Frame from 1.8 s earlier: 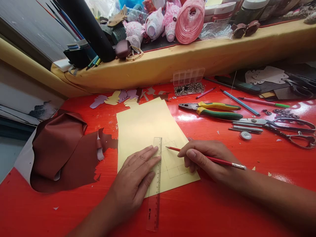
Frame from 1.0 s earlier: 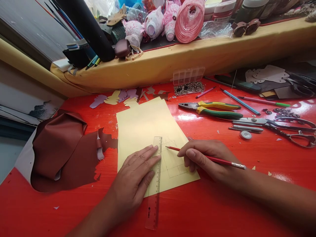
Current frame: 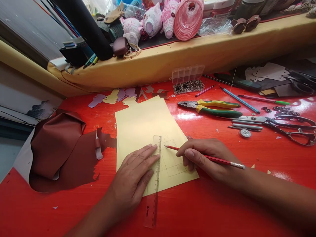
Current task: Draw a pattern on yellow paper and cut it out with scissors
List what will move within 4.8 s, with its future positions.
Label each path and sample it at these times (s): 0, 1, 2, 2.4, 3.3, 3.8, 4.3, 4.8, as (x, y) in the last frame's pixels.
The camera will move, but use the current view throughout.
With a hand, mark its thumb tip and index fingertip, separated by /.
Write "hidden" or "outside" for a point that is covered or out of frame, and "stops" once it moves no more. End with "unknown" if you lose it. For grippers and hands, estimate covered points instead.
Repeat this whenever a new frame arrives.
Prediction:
clear plastic ruler: (153, 182) (153, 181) (152, 182) (152, 182) (152, 181) (154, 182) (156, 183) (158, 175)
red pencil with eraser: (204, 157) (205, 157) (196, 155) (194, 154) (198, 160) (200, 158) (205, 156) (214, 142)
left hand: (149, 169)/(161, 156) (148, 168)/(162, 156) (148, 169)/(161, 156) (148, 168)/(160, 156) (149, 169)/(161, 156) (149, 170)/(160, 157) (151, 170)/(159, 157) (153, 163)/(158, 151)
right hand: (182, 150)/(180, 162) (181, 149)/(180, 162) (179, 153)/(172, 155) (179, 152)/(170, 152) (180, 155)/(175, 165) (182, 152)/(175, 162) (188, 147)/(179, 159) (201, 128)/(189, 143)

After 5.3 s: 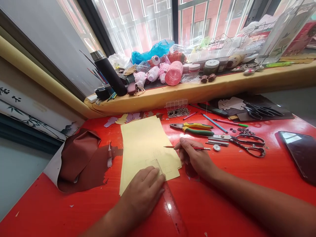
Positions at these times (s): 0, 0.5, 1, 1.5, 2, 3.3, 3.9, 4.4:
clear plastic ruler: (167, 196) (176, 196) (171, 192) (164, 192) (164, 195) (161, 203) (162, 199) (163, 200)
red pencil with eraser: (187, 147) (188, 147) (185, 146) (184, 147) (184, 148) (199, 167) stops
left hand: (162, 185)/(167, 176) (172, 189)/(176, 179) (167, 188)/(172, 178) (165, 186)/(169, 177) stops
right hand: (179, 137)/(175, 150) (178, 137)/(175, 150) (176, 136)/(174, 150) (174, 139)/(173, 152) (174, 139)/(173, 152) (192, 154)/(187, 168) (190, 154)/(186, 169) (189, 156)/(185, 172)

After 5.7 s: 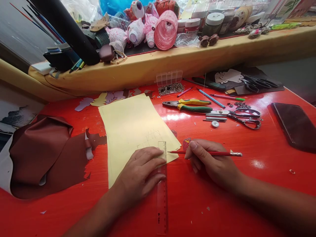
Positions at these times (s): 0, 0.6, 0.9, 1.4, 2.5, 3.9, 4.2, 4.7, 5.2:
clear plastic ruler: hidden (162, 186) (163, 186) (163, 187) (162, 189) (174, 182) stops
right hand: (190, 141)/(188, 160) (187, 143)/(185, 159) (186, 143)/(184, 158) (186, 144)/(183, 160) (189, 143)/(186, 161) (186, 144)/(185, 162) stops

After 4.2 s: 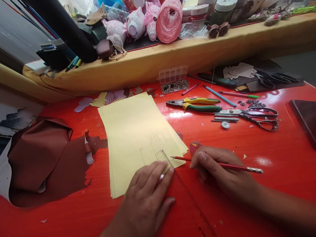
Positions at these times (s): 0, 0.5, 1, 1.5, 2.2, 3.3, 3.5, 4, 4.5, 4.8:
clear plastic ruler: (182, 194) (182, 194) (182, 194) (182, 194) (182, 195) (182, 196) (183, 195) (176, 203) (170, 202) (170, 201)
red pencil with eraser: (216, 164) (216, 164) (216, 165) (215, 165) (210, 167) (215, 169) (223, 171) (216, 168) stops
left hand: (170, 190)/(174, 169) (169, 189)/(174, 169) (169, 189)/(174, 168) (169, 189)/(174, 168) (169, 190)/(174, 168) (171, 191)/(174, 168) (171, 191)/(175, 168) (168, 194)/(170, 176) (167, 196)/(170, 174) (166, 194)/(170, 172)
right hand: (196, 152)/(195, 172) (195, 153)/(193, 172) (195, 152)/(193, 171) (194, 154)/(193, 173) (192, 159)/(187, 173) (194, 158)/(194, 178) (197, 156)/(202, 182) (198, 158)/(192, 176) (196, 159)/(185, 171) (196, 158)/(187, 173)

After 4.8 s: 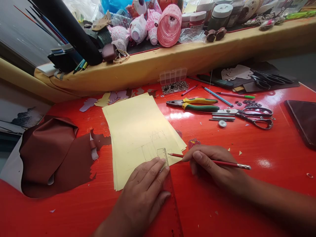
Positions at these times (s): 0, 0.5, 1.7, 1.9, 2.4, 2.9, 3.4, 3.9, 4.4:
right hand: (192, 152)/(184, 166) (192, 152)/(184, 167) (190, 152)/(183, 167) (190, 153)/(183, 168) (191, 153)/(183, 167) (191, 154)/(182, 166) (190, 153)/(188, 170) (186, 155)/(186, 169) (183, 155)/(183, 167)

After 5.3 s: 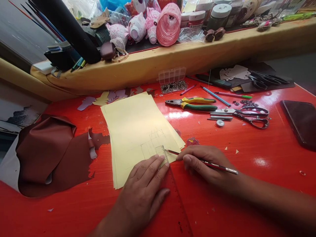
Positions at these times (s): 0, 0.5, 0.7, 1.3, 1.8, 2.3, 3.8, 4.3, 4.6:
red pencil with eraser: (201, 161) (202, 162) (203, 162) (211, 163) (209, 161) stops
left hand: (163, 183)/(169, 163) (163, 183)/(169, 164) (164, 183)/(169, 163) (164, 183)/(169, 165) (161, 181)/(164, 168) (161, 182)/(165, 167) (164, 186)/(169, 167) stops
right hand: (182, 154)/(181, 166) (182, 155)/(183, 168) (183, 155)/(183, 169) (191, 153)/(188, 172) (191, 151)/(186, 168) (190, 151)/(185, 167) (188, 153)/(184, 167) stops

